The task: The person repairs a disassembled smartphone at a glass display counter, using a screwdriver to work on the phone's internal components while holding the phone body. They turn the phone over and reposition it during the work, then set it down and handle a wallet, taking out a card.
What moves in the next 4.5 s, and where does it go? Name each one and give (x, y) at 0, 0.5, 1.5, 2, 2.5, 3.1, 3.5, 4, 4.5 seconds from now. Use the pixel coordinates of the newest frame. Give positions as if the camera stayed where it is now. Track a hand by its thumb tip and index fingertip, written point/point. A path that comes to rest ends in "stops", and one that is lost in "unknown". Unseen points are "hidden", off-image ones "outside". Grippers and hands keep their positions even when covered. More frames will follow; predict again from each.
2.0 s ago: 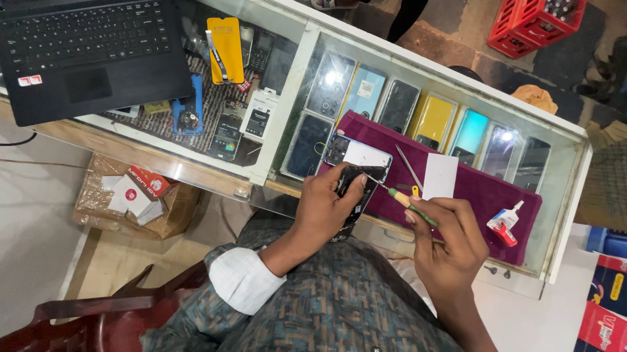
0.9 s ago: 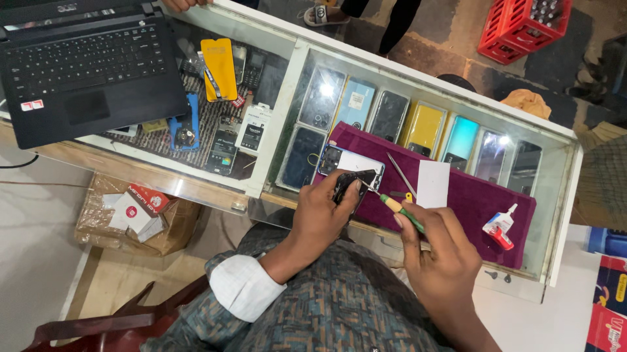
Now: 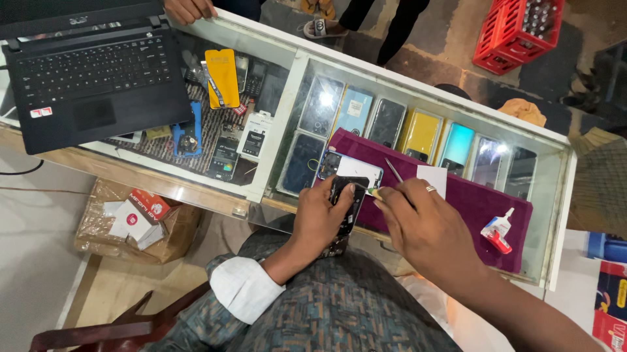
opened black smartphone: (346, 214) (345, 215) (342, 218) (342, 220) (314, 212) (311, 226) (311, 223) (316, 214) (324, 215)
green-handled screwdriver: (375, 194) (374, 192) (370, 190) (391, 184) (410, 178) (372, 175) (362, 176) (379, 177) (387, 185)
left hand: (352, 185)/(351, 185) (349, 187)/(347, 188) (345, 186)/(344, 187) (347, 188)/(344, 191) (310, 173)/(315, 179) (304, 184)/(312, 191) (304, 179)/(312, 186) (316, 168)/(323, 178) (325, 172)/(333, 180)
right hand: (377, 209)/(385, 193) (374, 203)/(382, 189) (367, 195)/(387, 196) (362, 191)/(383, 192) (409, 181)/(417, 154) (355, 165)/(359, 160) (350, 170)/(355, 162) (367, 167)/(374, 165) (377, 175)/(380, 173)

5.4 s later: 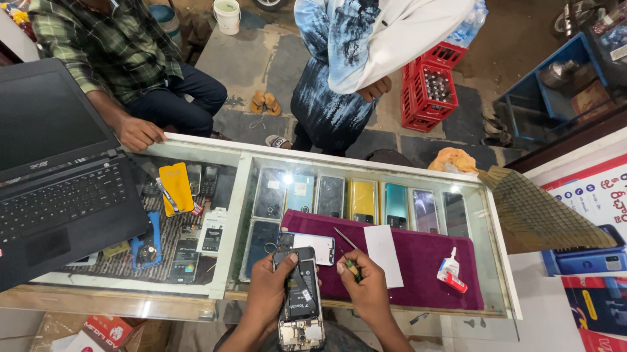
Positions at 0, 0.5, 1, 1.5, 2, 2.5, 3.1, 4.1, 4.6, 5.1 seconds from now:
opened black smartphone: (300, 298) (304, 300) (304, 310) (307, 312) (312, 313) (307, 312) (310, 305) (314, 305) (309, 308) (307, 308)
green-handled screwdriver: (354, 269) (354, 275) (357, 276) (367, 277) (385, 278) (376, 274) (381, 272) (382, 278) (371, 280) hidden
left hand: (296, 255)/(304, 258) (303, 256)/(310, 258) (301, 267)/(308, 266) (306, 270)/(312, 273) (314, 271)/(320, 275) (305, 269)/(311, 269) (308, 262)/(314, 265) (314, 263)/(317, 266) (307, 266)/(313, 270) (303, 266)/(309, 266)
right hand: (338, 266)/(340, 267) (338, 272)/(338, 276) (339, 274)/(339, 276) (349, 274)/(348, 273) (367, 273)/(364, 273) (358, 272)/(355, 271) (362, 270)/(360, 270) (362, 275)/(361, 271) (352, 278)/(352, 275) outside

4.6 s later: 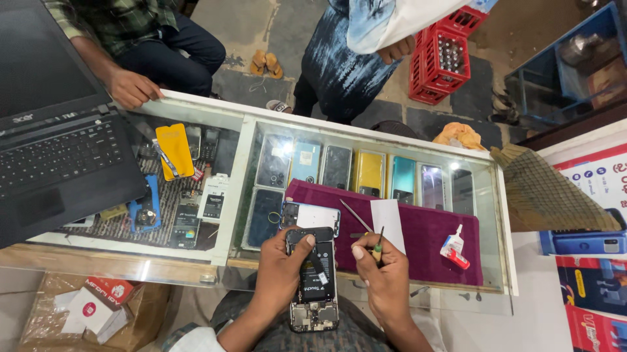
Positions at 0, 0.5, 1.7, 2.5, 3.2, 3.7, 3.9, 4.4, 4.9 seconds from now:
opened black smartphone: (313, 279) (311, 278) (305, 280) (318, 283) (333, 284) (325, 288) (326, 293) stops
green-handled screwdriver: (376, 253) hidden (402, 293) (381, 271) (402, 261) (396, 254) (399, 252) (386, 258) (370, 270)
left hand: (313, 237)/(318, 242) (308, 237)/(314, 237) (297, 238)/(302, 240) (318, 240)/(322, 244) (330, 243)/(329, 246) (324, 247)/(325, 252) (326, 252)/(328, 254) (331, 257)/(332, 259) (340, 259)/(341, 255)
right hand: (357, 250)/(356, 247) outside (379, 307)/(381, 305) (361, 269)/(360, 270) (380, 259)/(379, 261) (373, 251)/(373, 252) (373, 250)/(373, 248) (358, 250)/(363, 248) (348, 252)/(352, 245)

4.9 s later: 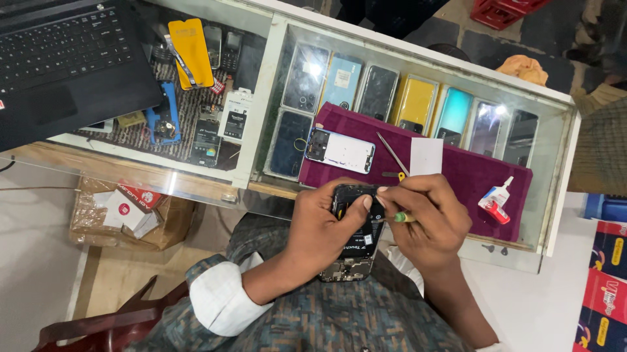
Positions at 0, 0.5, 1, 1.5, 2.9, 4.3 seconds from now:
opened black smartphone: (354, 234) (358, 230) (355, 230) (352, 230) (338, 192) (330, 183)
green-handled screwdriver: (402, 217) (414, 199) (412, 187) (402, 186) (402, 222) (396, 206)
left hand: (369, 200)/(370, 196) (371, 193)/(372, 192) (370, 192)/(371, 191) (366, 191)/(365, 191) (354, 184)/(349, 177) (345, 179)/(339, 173)
right hand: (379, 194)/(387, 188) (381, 191)/(384, 176) (381, 186)/(381, 175) (371, 182)/(374, 173) (395, 220)/(403, 205) (378, 199)/(389, 194)

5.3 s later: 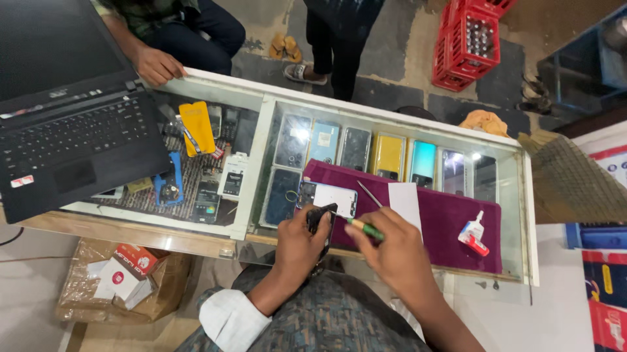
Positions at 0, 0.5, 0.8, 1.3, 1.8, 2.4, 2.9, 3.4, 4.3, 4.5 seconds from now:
opened black smartphone: (321, 230) (321, 231) (318, 231) (316, 234) (319, 236) (309, 233) (326, 226) (326, 216) (341, 255) (336, 248)
green-handled screwdriver: (366, 229) (361, 219) (356, 217) (355, 217) (372, 215) (429, 230) (427, 225) stops
left hand: (328, 214)/(322, 215) (325, 207)/(319, 209) (323, 206)/(318, 207) (321, 207)/(316, 208) (323, 204)/(318, 205) (298, 196)/(302, 197) (310, 190)/(317, 193) (292, 195)/(300, 194) (343, 225)/(339, 237) (332, 216)/(327, 233)
right hand: (351, 226)/(360, 222) (347, 219)/(354, 215) (344, 215)/(351, 209) (343, 218)/(347, 209) (365, 210)/(364, 199) (425, 227)/(435, 212) (375, 240)/(353, 232) (358, 235)/(351, 232) (355, 220)/(349, 225) (362, 207)/(352, 212)

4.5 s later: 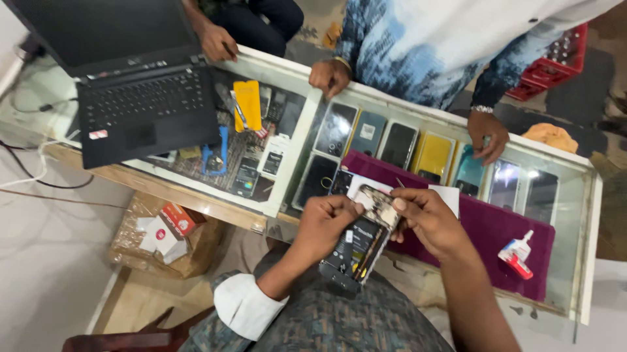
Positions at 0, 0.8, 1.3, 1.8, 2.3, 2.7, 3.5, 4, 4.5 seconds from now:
opened black smartphone: (362, 240) (373, 240) (375, 230) (364, 236) (363, 241) (366, 247) (369, 241) (379, 241) (383, 244)
left hand: (363, 208)/(355, 224) (374, 208)/(383, 209) (370, 200)/(380, 204) (359, 204)/(368, 204) (355, 212)/(363, 207) (360, 218)/(367, 218) (370, 215)/(376, 214) (380, 213)/(388, 209) (385, 215)/(392, 212)
right hand: (395, 204)/(384, 208) (398, 219)/(397, 222) (481, 211)/(472, 206) outside outside (415, 228)/(411, 222) (407, 227)/(409, 221) (418, 229)/(418, 224) (422, 232)/(423, 228)

